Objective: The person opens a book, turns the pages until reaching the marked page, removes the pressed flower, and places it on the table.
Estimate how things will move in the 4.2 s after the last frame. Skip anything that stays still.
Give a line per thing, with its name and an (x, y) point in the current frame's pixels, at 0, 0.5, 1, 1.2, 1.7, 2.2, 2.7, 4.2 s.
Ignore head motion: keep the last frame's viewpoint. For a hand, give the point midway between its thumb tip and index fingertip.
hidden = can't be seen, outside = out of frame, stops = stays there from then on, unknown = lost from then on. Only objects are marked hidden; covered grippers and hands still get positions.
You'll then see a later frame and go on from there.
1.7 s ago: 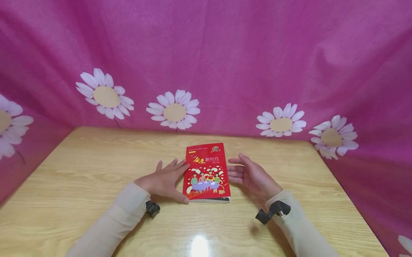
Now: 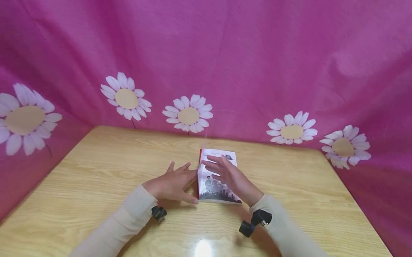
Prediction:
red paperback book: (218, 176) (203, 173) stops
left hand: (203, 183) (174, 168) (177, 165) (183, 173) (184, 177) (184, 176) unknown
right hand: (216, 155) (191, 166) (178, 181) (177, 185) (193, 174) (222, 164) (227, 167) (227, 163)

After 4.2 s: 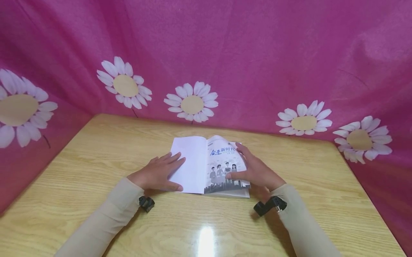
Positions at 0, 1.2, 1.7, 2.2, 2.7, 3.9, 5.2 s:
right hand: (232, 157) (238, 144) (218, 161) (207, 169) (202, 176) (195, 181) (223, 163)

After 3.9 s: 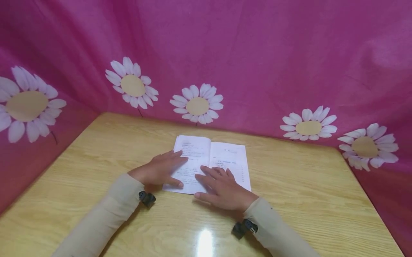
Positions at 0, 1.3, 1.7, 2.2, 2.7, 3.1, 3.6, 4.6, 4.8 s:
right hand: (199, 182) (227, 165) (232, 166) unknown

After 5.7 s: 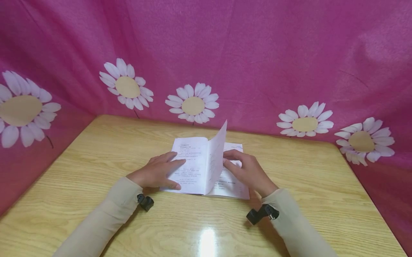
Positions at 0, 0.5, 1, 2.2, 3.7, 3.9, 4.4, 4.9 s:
left hand: (187, 171) (187, 171) (187, 169) (184, 155) (187, 171) unknown
right hand: (223, 157) (212, 163) (206, 169) (194, 182) (234, 161) (234, 162) (232, 165) (232, 168)

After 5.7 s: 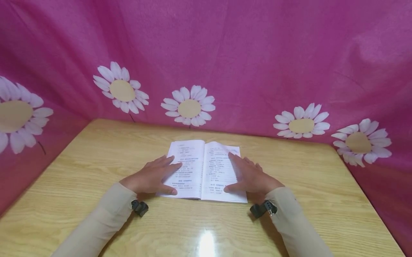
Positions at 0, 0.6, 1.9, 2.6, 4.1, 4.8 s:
right hand: (228, 169) (229, 152) (226, 152) (210, 167) (195, 185) (196, 185)

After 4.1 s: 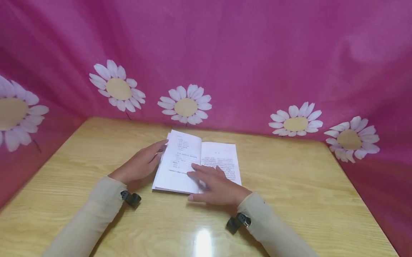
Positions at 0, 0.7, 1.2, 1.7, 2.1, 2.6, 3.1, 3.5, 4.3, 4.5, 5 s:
left hand: (171, 147) (182, 172) stops
right hand: (192, 182) (193, 182) (216, 166) (225, 166) (226, 168) (226, 168) (226, 167) (226, 162) (229, 150) (228, 149) (208, 168)

